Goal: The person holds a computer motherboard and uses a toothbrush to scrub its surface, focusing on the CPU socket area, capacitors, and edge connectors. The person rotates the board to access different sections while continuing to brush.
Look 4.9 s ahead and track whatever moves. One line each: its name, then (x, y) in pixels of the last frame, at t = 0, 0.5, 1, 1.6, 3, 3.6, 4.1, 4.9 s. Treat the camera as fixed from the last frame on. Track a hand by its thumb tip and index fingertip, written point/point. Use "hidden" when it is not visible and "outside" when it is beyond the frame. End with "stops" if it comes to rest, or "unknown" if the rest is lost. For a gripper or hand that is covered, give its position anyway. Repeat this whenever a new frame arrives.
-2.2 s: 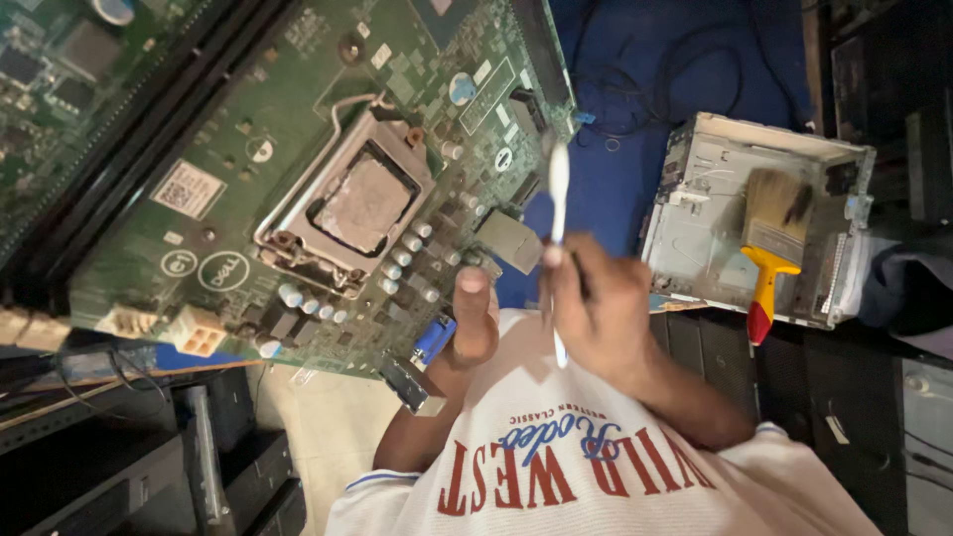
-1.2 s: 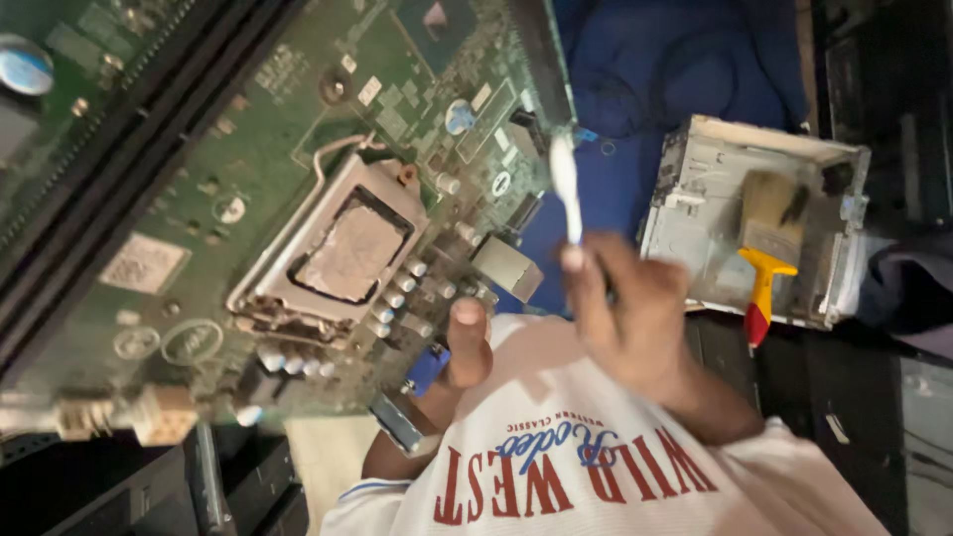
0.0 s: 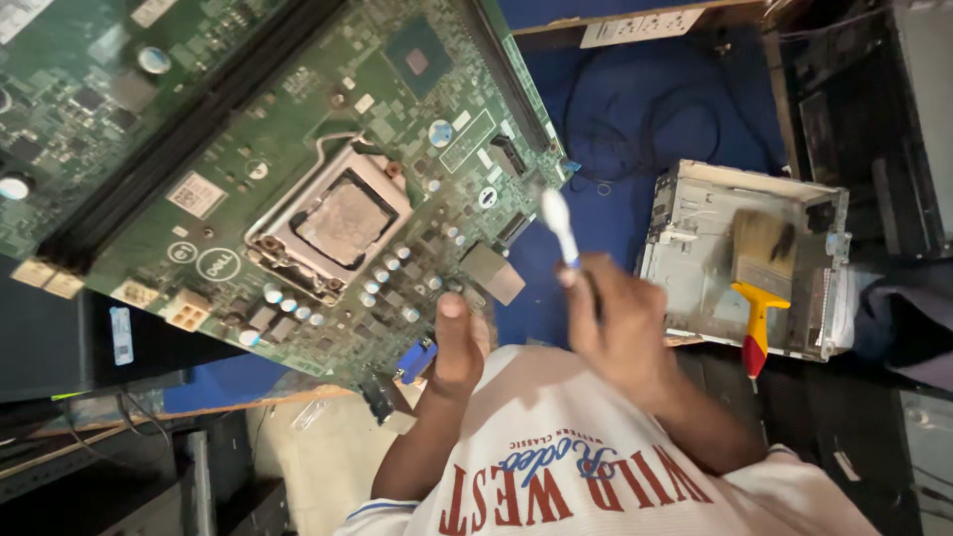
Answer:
green Dell motherboard: (261, 134) (262, 88) (228, 84) (301, 75) (311, 93) (310, 90) (282, 85) (316, 79)
white and blue toothbrush: (572, 265) (600, 240) (540, 305) (526, 254) (592, 205) (607, 188) (614, 179) (589, 201)
left hand: (451, 300)/(479, 269) (429, 277)/(424, 230) (404, 291)/(432, 248) (439, 246)/(406, 213) (458, 271)/(426, 227) (455, 285)/(411, 235) (439, 279)/(405, 239) (434, 280)/(411, 249)
right hand: (569, 260)/(566, 258) (587, 250)/(580, 251) (539, 305)/(533, 300) (535, 263)/(538, 262) (580, 208)/(597, 207) (602, 208)/(645, 162) (598, 198)/(655, 164) (577, 222)/(632, 184)

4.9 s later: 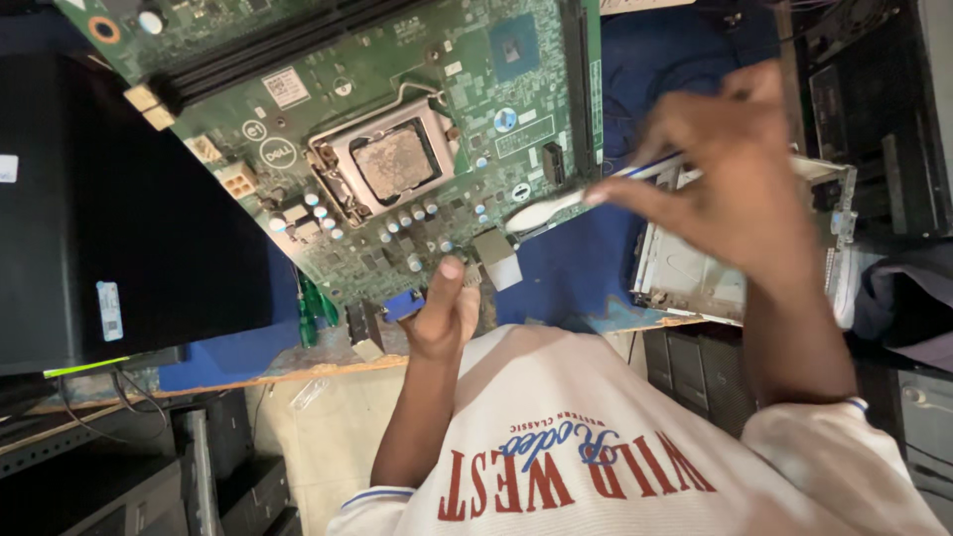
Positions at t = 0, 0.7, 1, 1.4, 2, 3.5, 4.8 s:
green Dell motherboard: (328, 57) (369, 53) (351, 46) (316, 39) (344, 34) (305, 65) (370, 67)
white and blue toothbrush: (610, 185) (631, 191) (662, 176) (648, 182) (639, 181) (571, 181) (722, 213)
left hand: (447, 265)/(423, 234) (456, 265)/(407, 217) (443, 259)/(406, 219) (419, 247)/(402, 216) (429, 242)/(390, 197) (460, 254)/(424, 219) (465, 258)/(432, 223)
right hand: (597, 206)/(655, 166) (608, 218)/(664, 179) (637, 204)/(697, 172) (650, 196)/(716, 173) (652, 192)/(712, 164) (578, 208)/(586, 201) (644, 200)/(665, 184)

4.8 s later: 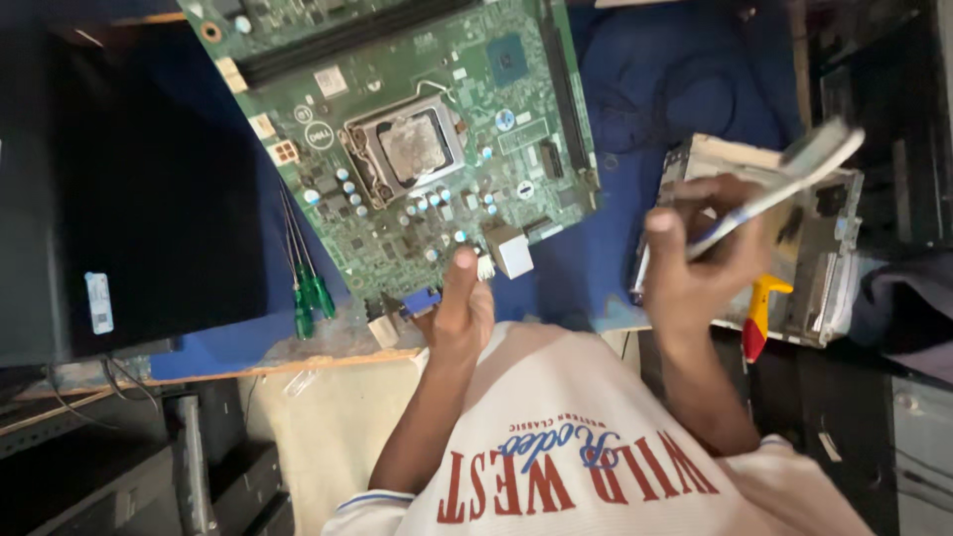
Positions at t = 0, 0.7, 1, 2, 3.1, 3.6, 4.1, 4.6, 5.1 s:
green Dell motherboard: (372, 57) (427, 128) (373, 138) (351, 127) (361, 123) (370, 122) (382, 131) (404, 127) (418, 127)
white and blue toothbrush: (730, 223) (675, 216) (667, 230) (645, 221) (652, 191) (645, 203) (637, 161) (632, 151) (629, 146)
left hand: (465, 257)/(432, 220) (413, 253)/(405, 194) (412, 232)/(379, 185) (401, 235)/(353, 182) (417, 236)/(362, 179) (425, 237)/(370, 184) (439, 223)/(401, 194) (444, 214)/(428, 199) (456, 216)/(434, 190)
right hand: (651, 207)/(673, 191) (632, 211)/(633, 216) (661, 237)/(628, 229) (640, 223)/(659, 226) (616, 211)/(641, 215) (630, 219)/(649, 214) (610, 180)/(658, 170) (598, 182)/(623, 153) (609, 178)/(644, 149)

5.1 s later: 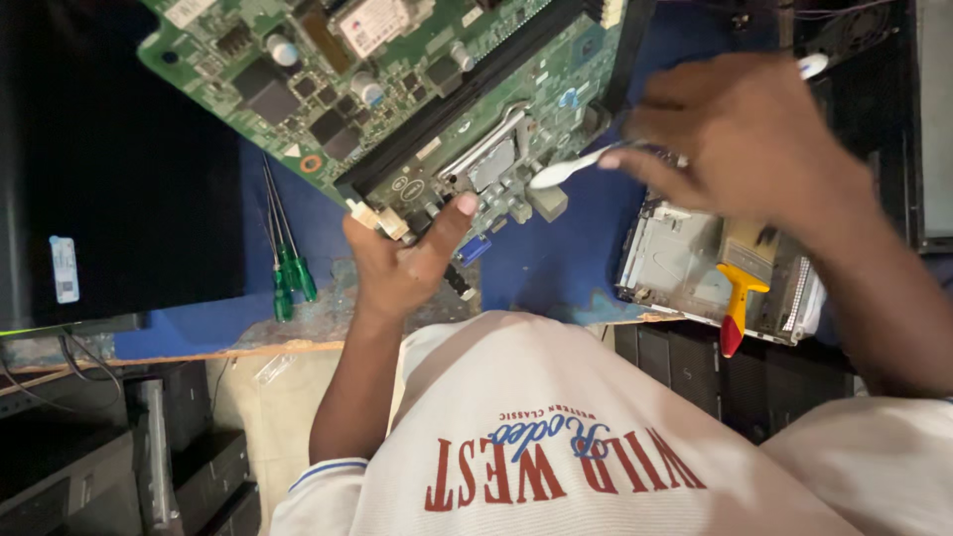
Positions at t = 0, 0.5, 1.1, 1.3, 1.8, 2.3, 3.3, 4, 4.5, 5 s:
green Dell motherboard: (432, 104) (368, 73) (337, 68) (328, 69) (344, 77) (343, 121) (334, 111) (382, 138) (395, 159) (403, 141)
white and blue toothbrush: (643, 137) (618, 193) (573, 215) (594, 214) (578, 217) (586, 221) (664, 209) (650, 216) (630, 200) (653, 174)
left hand: (466, 200)/(445, 171) (442, 172)/(424, 160) (423, 164)/(390, 140) (419, 166)/(379, 144) (427, 179)/(384, 159) (432, 186)/(413, 183) (403, 224)/(332, 164) (439, 250)/(433, 240) (478, 259)/(454, 239) (475, 247)/(435, 217)
right hand: (621, 168)/(658, 141) (621, 207)/(625, 194) (571, 223)/(571, 217) (597, 212)/(603, 207) (585, 235)/(590, 225) (588, 226)/(590, 217) (669, 212)/(675, 212) (667, 225)/(674, 212) (633, 213)/(642, 211) (659, 186)/(666, 178)

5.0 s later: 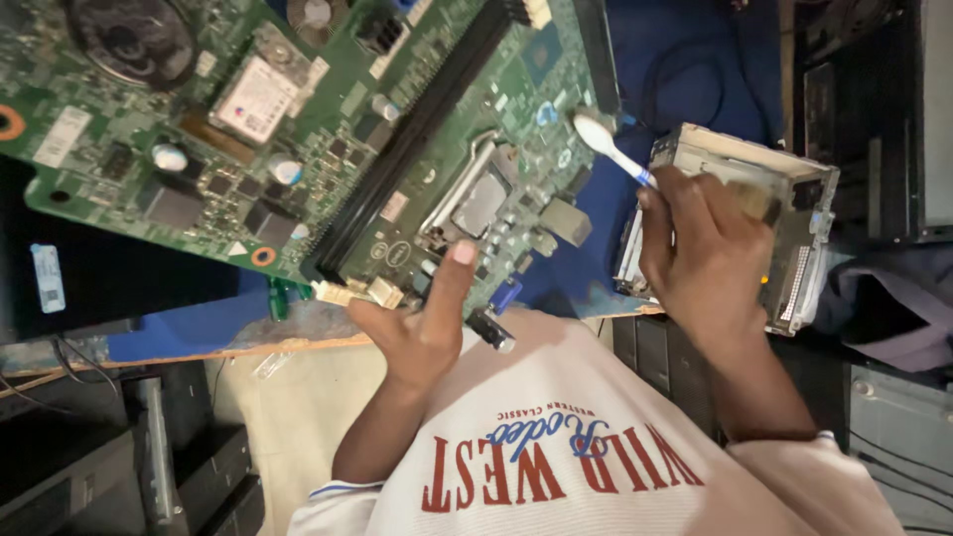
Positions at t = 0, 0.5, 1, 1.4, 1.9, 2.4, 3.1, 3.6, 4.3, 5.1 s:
green Dell motherboard: (395, 149) (374, 149) (407, 139) (338, 132) (370, 135) (341, 131) (451, 163) (463, 160) (482, 151) (453, 161)
white and blue toothbrush: (646, 179) (650, 201) (644, 175) (686, 172) (668, 157) (652, 145) (603, 149) (583, 211) (657, 130) (613, 181)
left hand: (467, 253)/(427, 224) (449, 255)/(400, 226) (463, 250)/(424, 226) (420, 250)/(362, 219) (438, 248)/(402, 222) (416, 252)/(369, 220) (511, 249)/(495, 232) (516, 253)/(502, 238) (522, 250)/(507, 230) (515, 263)/(496, 245)
right hand: (652, 190)/(660, 182) (654, 205)/(654, 201) (653, 191)/(650, 192) (695, 184)/(691, 193) (670, 162)/(671, 174) (657, 156)/(658, 158) (594, 178)/(588, 179) (592, 230)/(589, 218) (644, 184)/(641, 194) (607, 205)/(612, 213)

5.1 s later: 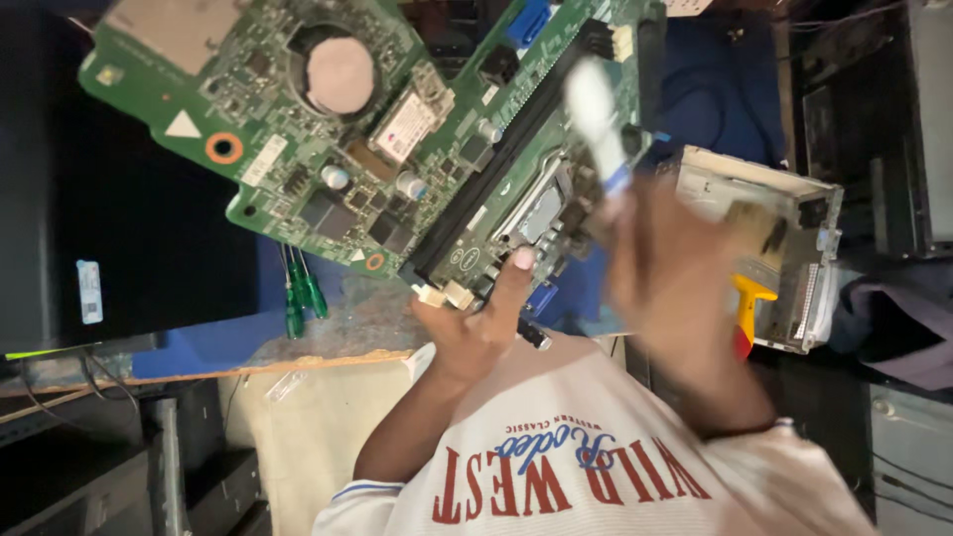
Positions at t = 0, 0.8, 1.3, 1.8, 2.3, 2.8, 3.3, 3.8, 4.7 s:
green Dell motherboard: (462, 164) (431, 142) (426, 144) (410, 153) (434, 163) (452, 156) (442, 153) (465, 178) (408, 148)
white and blue toothbrush: (618, 182) (785, 141) (704, 210) (648, 171) (647, 196) (645, 188) (612, 203) (619, 197) (639, 199)
left hand: (522, 262)/(504, 245) (468, 254)/(444, 219) (438, 257)/(411, 205) (442, 258)/(418, 232) (469, 258)/(453, 245) (475, 257)/(454, 237) (471, 252)/(448, 237) (490, 267)/(471, 248) (453, 246)/(439, 239)
right hand: (612, 205)/(617, 213) (767, 179)/(762, 194) (713, 233)/(714, 209) (658, 200)/(663, 192) (653, 206)/(656, 217) (646, 210)/(648, 223) (625, 219)/(623, 220) (630, 216)/(637, 219) (644, 213)/(658, 221)

